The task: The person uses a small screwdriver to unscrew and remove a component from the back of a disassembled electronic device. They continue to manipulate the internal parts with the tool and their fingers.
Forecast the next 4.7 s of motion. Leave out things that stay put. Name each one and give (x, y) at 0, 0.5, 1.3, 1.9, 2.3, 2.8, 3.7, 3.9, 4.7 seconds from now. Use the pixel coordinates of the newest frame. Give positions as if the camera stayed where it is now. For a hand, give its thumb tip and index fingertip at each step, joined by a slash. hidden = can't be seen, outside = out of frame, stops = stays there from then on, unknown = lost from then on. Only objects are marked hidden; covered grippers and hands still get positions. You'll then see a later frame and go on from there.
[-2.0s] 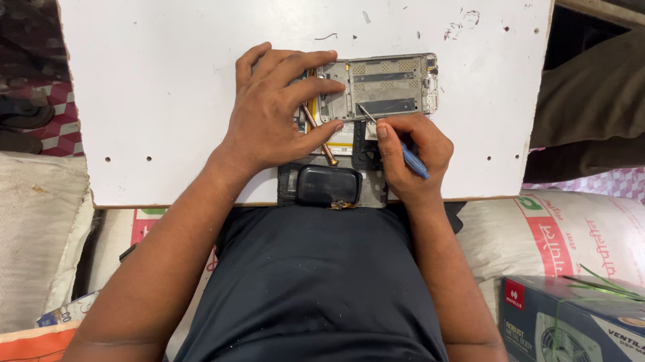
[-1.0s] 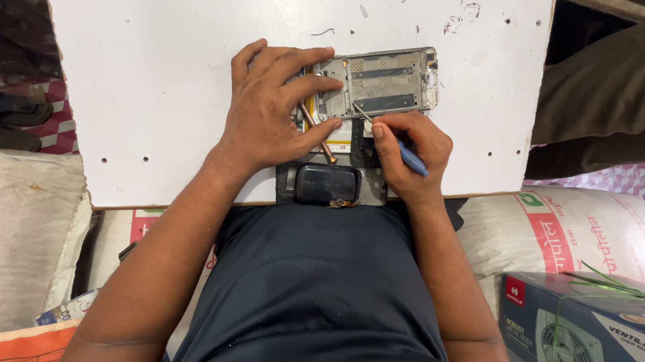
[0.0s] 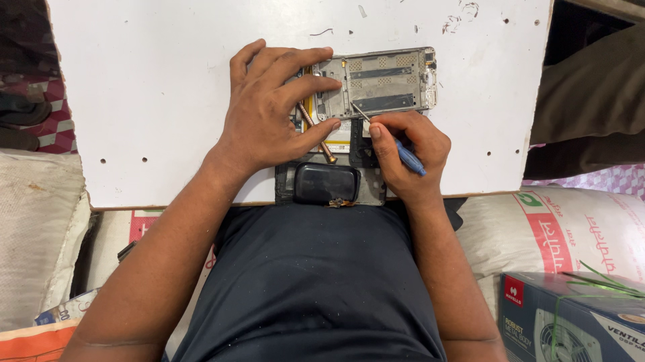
small blue-handled screwdriver: (392, 141) (392, 141) (389, 145) (391, 147) (389, 146) (386, 141) (391, 134) (388, 139) (298, 128)
silver metal phone frame: (375, 83) (375, 84) (375, 84) (375, 85) (376, 85) (374, 84) (381, 71) (378, 79) hidden
left hand: (340, 123)/(332, 91) (342, 125)/(332, 98) (340, 125)/(331, 100) (339, 123)/(332, 100) (334, 116)/(331, 108) (330, 117)/(330, 112) (336, 109)/(338, 102) (334, 110)/(334, 103) unknown
right hand: (374, 123)/(377, 121) (375, 123)/(377, 121) (372, 127)/(377, 127) (376, 126)/(379, 129) (372, 124)/(378, 128) (364, 130)/(375, 122) (372, 122)/(381, 113) (368, 125)/(377, 116) (292, 118)/(293, 110)

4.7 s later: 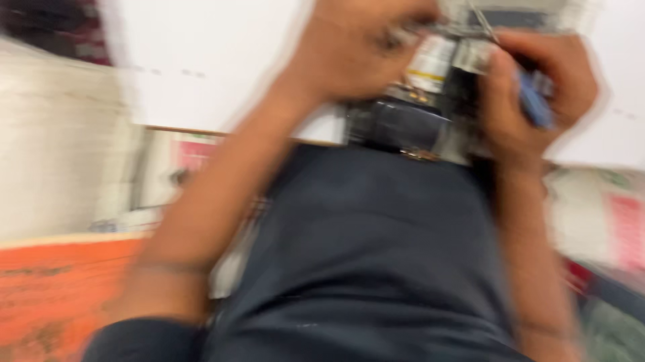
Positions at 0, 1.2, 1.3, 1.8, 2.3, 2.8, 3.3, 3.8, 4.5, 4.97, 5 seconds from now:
small blue-handled screwdriver: (515, 68) (570, 116) (562, 125) (569, 118) (579, 111) (559, 122) (584, 104) (570, 124) (569, 125) (584, 116) (585, 113)
right hand: (511, 53)/(520, 41) (550, 96)/(565, 88) (548, 96)/(561, 90) (547, 96)/(566, 87) (557, 90)/(570, 88) (537, 98)/(563, 88) (553, 90)/(575, 77) (546, 95)/(566, 88) (559, 92)/(567, 94) (570, 86)/(575, 94) (568, 89)/(573, 97)

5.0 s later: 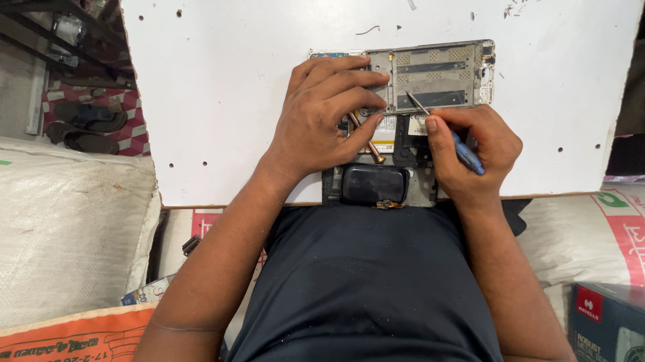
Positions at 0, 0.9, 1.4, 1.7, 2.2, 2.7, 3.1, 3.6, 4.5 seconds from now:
small blue-handled screwdriver: (448, 136) (448, 146) (448, 147) (446, 145) (447, 145) (446, 150) (441, 149) (450, 145) (435, 149)
right hand: (431, 120)/(437, 124) (436, 120)/(443, 131) (435, 120)/(441, 131) (434, 120)/(439, 129) (433, 117)/(437, 125) (433, 125)/(435, 131) (431, 125)/(436, 135) (436, 121)/(440, 130) (421, 128)/(429, 134)

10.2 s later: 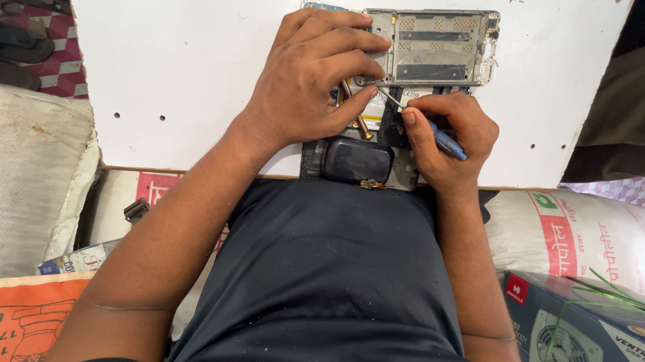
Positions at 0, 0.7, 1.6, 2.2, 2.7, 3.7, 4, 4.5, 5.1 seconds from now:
small blue-handled screwdriver: (424, 126) (424, 125) (433, 126) (432, 127) (434, 126) (426, 130) (424, 134) (441, 124) (438, 125)
right hand: (407, 106)/(415, 105) (406, 107)/(415, 105) (419, 105)/(424, 112) (418, 104)/(423, 111) (419, 103)/(425, 109) (415, 106)/(422, 115) (416, 107)/(423, 116) (428, 96)/(435, 105) (424, 98)/(430, 106)

